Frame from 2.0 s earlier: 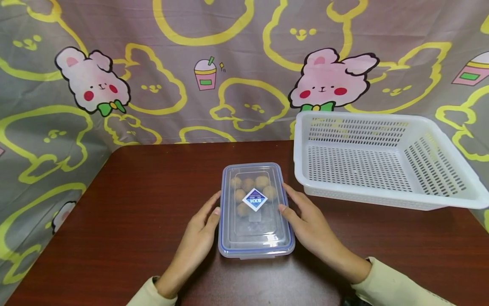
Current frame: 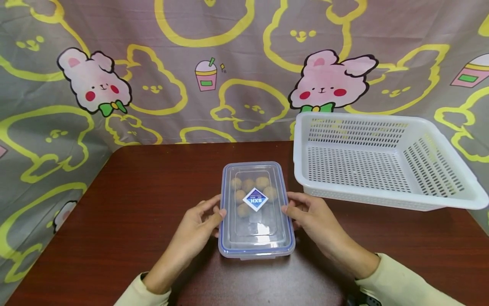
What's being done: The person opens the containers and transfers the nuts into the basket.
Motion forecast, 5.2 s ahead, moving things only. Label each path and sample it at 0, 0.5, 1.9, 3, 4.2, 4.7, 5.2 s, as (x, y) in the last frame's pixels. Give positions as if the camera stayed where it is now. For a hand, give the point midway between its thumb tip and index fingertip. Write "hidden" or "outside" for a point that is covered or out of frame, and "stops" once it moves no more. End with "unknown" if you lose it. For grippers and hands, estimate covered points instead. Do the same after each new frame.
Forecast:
clear plastic lid with blue trim: (255, 207) (254, 205) (220, 191) (182, 175) (173, 187) (170, 190) (160, 193)
left hand: (224, 203) (222, 201) (184, 191) (153, 194) (137, 180) (138, 184) (128, 189)
right hand: (282, 201) (283, 198) (252, 188) (226, 179) (211, 172) (208, 178) (194, 176)

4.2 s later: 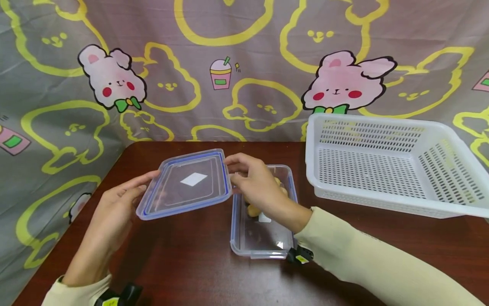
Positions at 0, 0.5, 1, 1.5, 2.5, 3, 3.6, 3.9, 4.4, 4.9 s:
clear plastic lid with blue trim: (188, 184) (184, 187) (175, 189) (164, 192) stops
left hand: (152, 176) (152, 179) (142, 184) (138, 185) (135, 186) (139, 185) (135, 179) (153, 179) (182, 189) (211, 205)
right hand: (225, 170) (221, 176) (207, 173) (193, 179) (182, 186) (183, 185) (188, 176) (194, 177) (216, 178) (246, 192)

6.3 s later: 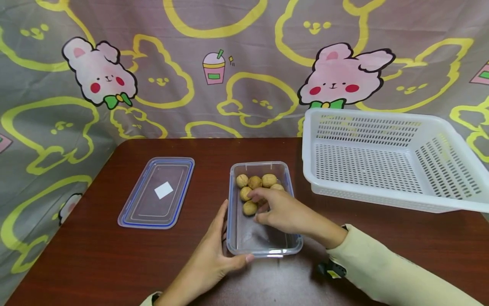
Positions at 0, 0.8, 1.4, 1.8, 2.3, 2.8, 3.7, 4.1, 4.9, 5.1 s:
light brown walnut: (250, 208) (243, 212) (242, 228) (241, 227) (242, 225) (247, 211) (298, 142) (321, 113) (323, 126) (321, 132)
right hand: (250, 210) (244, 213) (240, 224) (240, 231) (240, 229) (246, 214) (294, 141) (319, 108) (320, 123) (317, 129)

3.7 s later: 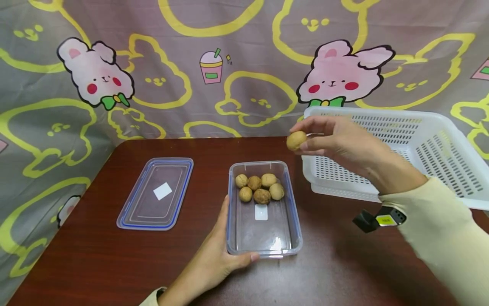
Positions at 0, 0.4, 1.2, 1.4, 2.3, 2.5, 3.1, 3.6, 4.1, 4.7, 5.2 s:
light brown walnut: (296, 141) (320, 112) (322, 124) (320, 131) (319, 146) stops
right hand: (293, 141) (318, 107) (319, 121) (316, 128) (315, 144) (316, 143) (322, 136) (322, 123) (315, 119) (290, 141) (270, 166)

